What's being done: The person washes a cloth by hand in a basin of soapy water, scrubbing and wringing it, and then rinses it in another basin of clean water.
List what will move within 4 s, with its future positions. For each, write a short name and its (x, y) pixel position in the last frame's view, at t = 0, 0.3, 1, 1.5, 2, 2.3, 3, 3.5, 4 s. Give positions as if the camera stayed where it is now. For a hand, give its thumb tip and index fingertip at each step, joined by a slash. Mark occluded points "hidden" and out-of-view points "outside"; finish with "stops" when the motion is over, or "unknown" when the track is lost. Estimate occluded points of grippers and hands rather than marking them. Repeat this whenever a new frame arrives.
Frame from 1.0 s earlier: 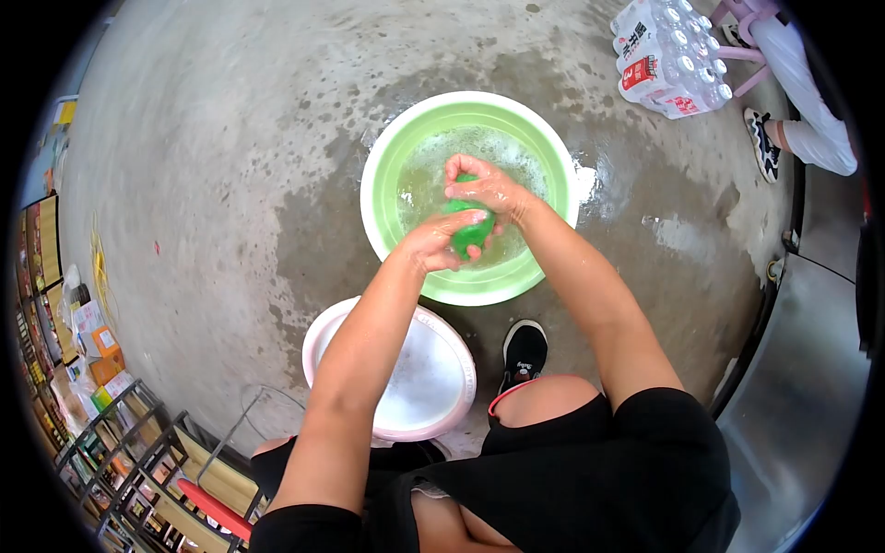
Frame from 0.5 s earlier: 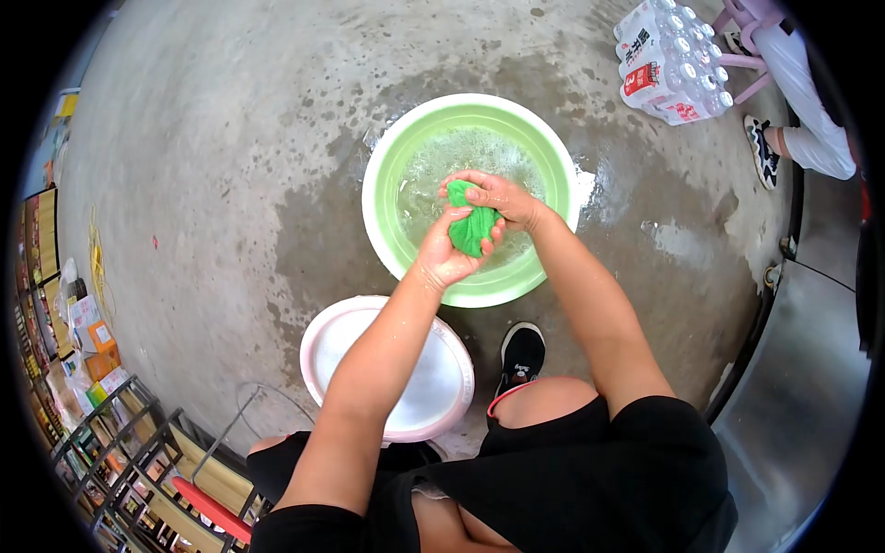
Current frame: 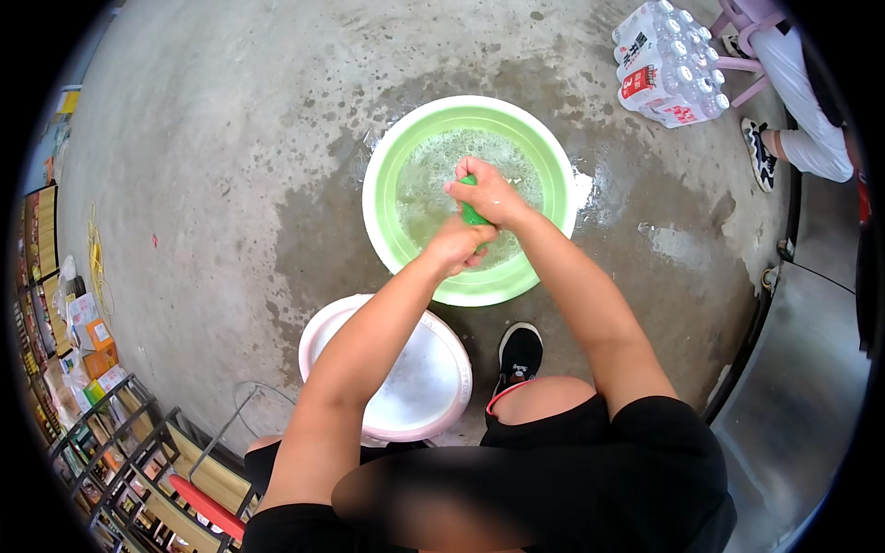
green cloth: (473, 213) (470, 228) (450, 323) hidden hidden hidden outside outside outside
left hand: (498, 233)/(494, 228) (490, 225)/(473, 211) (482, 382)/(477, 347) unknown
right hand: (448, 192)/(458, 186) (461, 187)/(468, 188) (409, 285)/(424, 260) unknown

